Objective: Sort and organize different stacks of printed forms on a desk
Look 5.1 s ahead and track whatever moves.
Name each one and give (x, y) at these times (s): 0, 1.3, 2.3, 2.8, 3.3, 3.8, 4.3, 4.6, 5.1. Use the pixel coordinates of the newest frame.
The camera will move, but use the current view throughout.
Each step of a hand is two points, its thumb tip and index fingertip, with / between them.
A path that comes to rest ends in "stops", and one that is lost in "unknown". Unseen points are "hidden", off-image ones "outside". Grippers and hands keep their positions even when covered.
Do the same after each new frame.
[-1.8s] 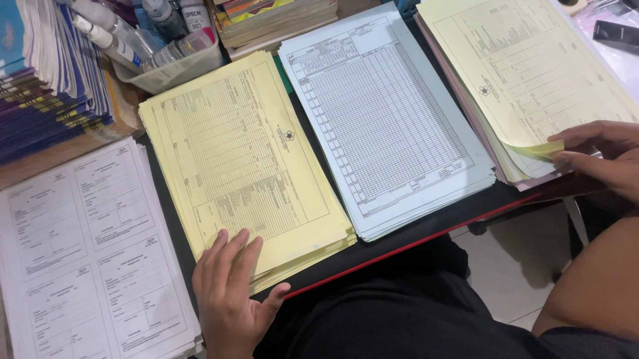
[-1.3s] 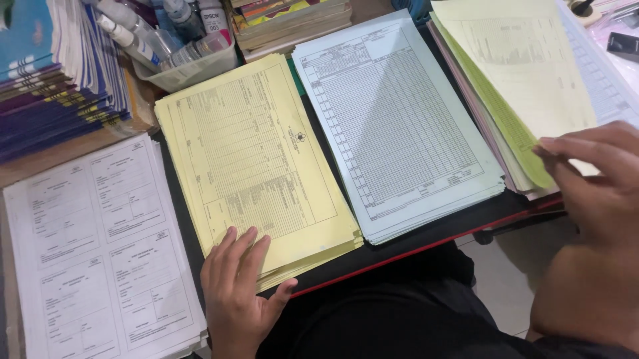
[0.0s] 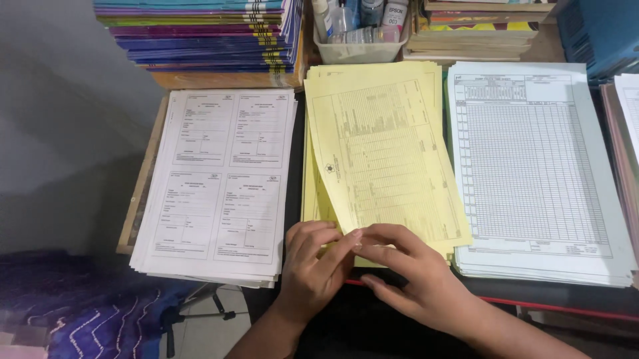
yellow printed form: (387, 165) (387, 163) (373, 159) stops
light blue grid form: (631, 125) (631, 125) (631, 125) (631, 125) outside (626, 170) (544, 193) (543, 159) (530, 165)
left hand: (353, 243)/(358, 231) (369, 245)/(341, 209) (384, 252)/(351, 213) (378, 260)/(352, 214) (371, 256)/(352, 216) (366, 252)/(349, 220) (369, 256)/(353, 222) stops
right hand: (367, 277)/(352, 246) (399, 263)/(388, 256) (439, 257)/(434, 217) outside outside outside outside (614, 193)/(617, 154) (615, 170)/(591, 132)

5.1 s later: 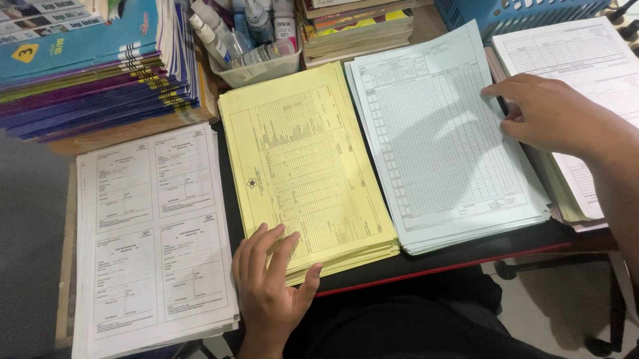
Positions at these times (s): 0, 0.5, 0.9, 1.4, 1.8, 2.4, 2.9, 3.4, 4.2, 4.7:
white three-table form: (589, 100) (589, 100) (589, 100) (589, 100) (589, 100) (589, 100) (589, 100) (609, 107) stops
right hand: (512, 120)/(485, 91) (485, 125)/(478, 84) (403, 179)/(372, 165) (398, 162)/(370, 149) (435, 198)/(407, 157) (545, 158)/(560, 149) (560, 162)/(560, 148) (572, 159)/(558, 151) stops

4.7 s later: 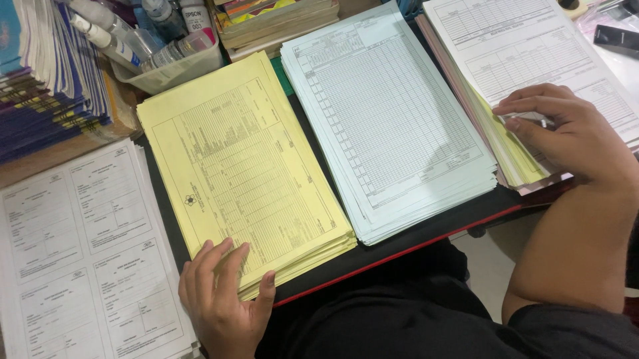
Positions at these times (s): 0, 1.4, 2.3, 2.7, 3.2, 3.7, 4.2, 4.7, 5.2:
white three-table form: (534, 65) (300, 209) (90, 316) (71, 284) (93, 272) (82, 271) stops
yellow printed form: hidden (424, 92) (424, 92) (424, 92) (424, 92) (424, 92) (424, 92) (513, 68) (504, 71)
left hand: (270, 273)/(246, 250) (225, 289)/outside outside outside outside/(99, 349) (208, 307)/(210, 295) (251, 276)/(248, 267) stops
right hand: (510, 125)/(496, 113) (363, 219)/(364, 242) (341, 226)/(320, 211) (335, 227)/(318, 216) (334, 227)/(320, 220) (472, 113)/(482, 88) (484, 134)/(494, 100) (513, 111)/(511, 108) (506, 124)/(487, 108)

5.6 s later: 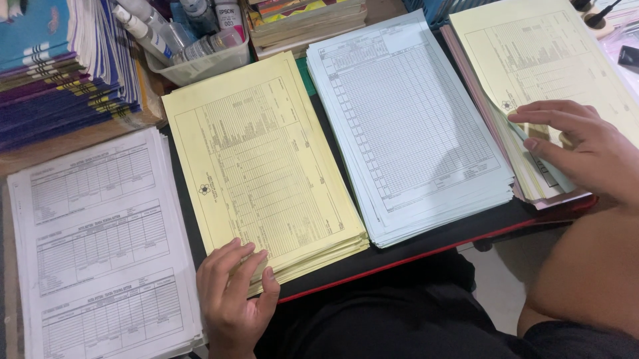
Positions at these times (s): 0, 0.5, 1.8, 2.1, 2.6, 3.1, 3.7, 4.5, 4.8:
yellow printed form: (554, 76) (553, 77) (554, 79) (557, 69) (313, 170) (318, 249) (259, 217) (250, 177) (250, 178)
left hand: (267, 265)/(264, 256) (266, 265)/(263, 256) (264, 266)/(263, 257) (265, 267)/(263, 257) (261, 269)/(255, 256) (266, 291)/(182, 324) (222, 262)/(220, 246) (246, 279)/(250, 270) (248, 294)/(230, 252)
right hand: (528, 140)/(511, 118) (522, 145)/(508, 122) (527, 153)/(525, 145) (562, 138)/(562, 131) (402, 223)/(384, 226) (382, 182)/(390, 191) (332, 258)/(309, 255) (367, 234)/(315, 198) (366, 204)/(326, 190)

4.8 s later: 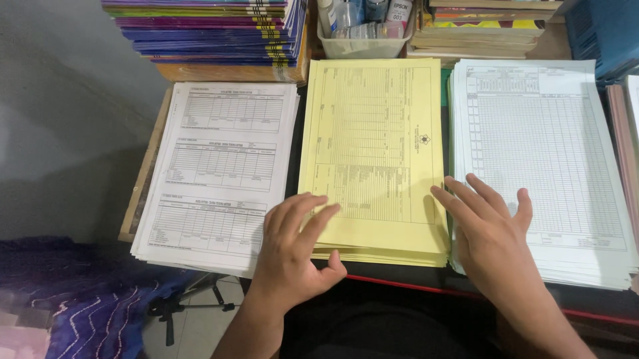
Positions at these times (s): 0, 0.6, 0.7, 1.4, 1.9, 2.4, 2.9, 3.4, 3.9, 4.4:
light blue grid form: (635, 115) (635, 115) (635, 115) (635, 115) (635, 115) (635, 115) outside outside (554, 189) (579, 173)
left hand: (334, 252)/(335, 209) (349, 221)/(311, 176) (349, 221)/(315, 176) (368, 249)/(350, 194) (373, 244)/(357, 213) (374, 247)/(356, 217) (373, 247)/(355, 218) (367, 243)/(353, 215) stops
right hand: (470, 223)/(436, 193) (424, 233)/(432, 196) (424, 233)/(431, 197) (466, 233)/(469, 200) outside outside outside (611, 217)/(611, 222) (630, 196)/outside (636, 176)/outside

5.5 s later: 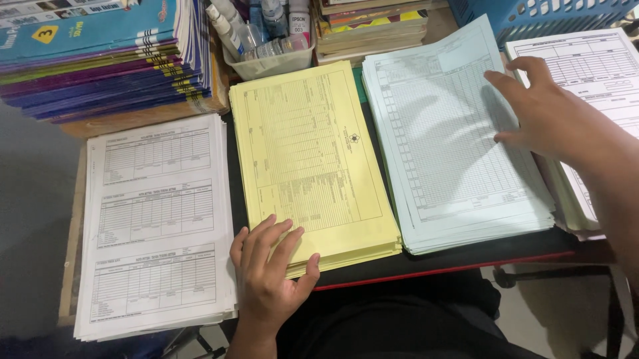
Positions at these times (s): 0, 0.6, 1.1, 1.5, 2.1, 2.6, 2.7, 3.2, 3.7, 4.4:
white form with bold tables: (594, 115) (594, 115) (594, 115) (594, 115) (594, 115) (604, 115) (604, 115) (605, 114) (610, 113) (495, 106)
right hand: (500, 143)/(494, 75) (467, 170)/(460, 127) (542, 160)/(575, 121) (554, 158)/(565, 136) (555, 155)/(558, 135) (565, 149)/(550, 131) (566, 148)/(549, 134) (561, 151)/(554, 130) (566, 152)/(561, 127) (518, 189)/(525, 185)

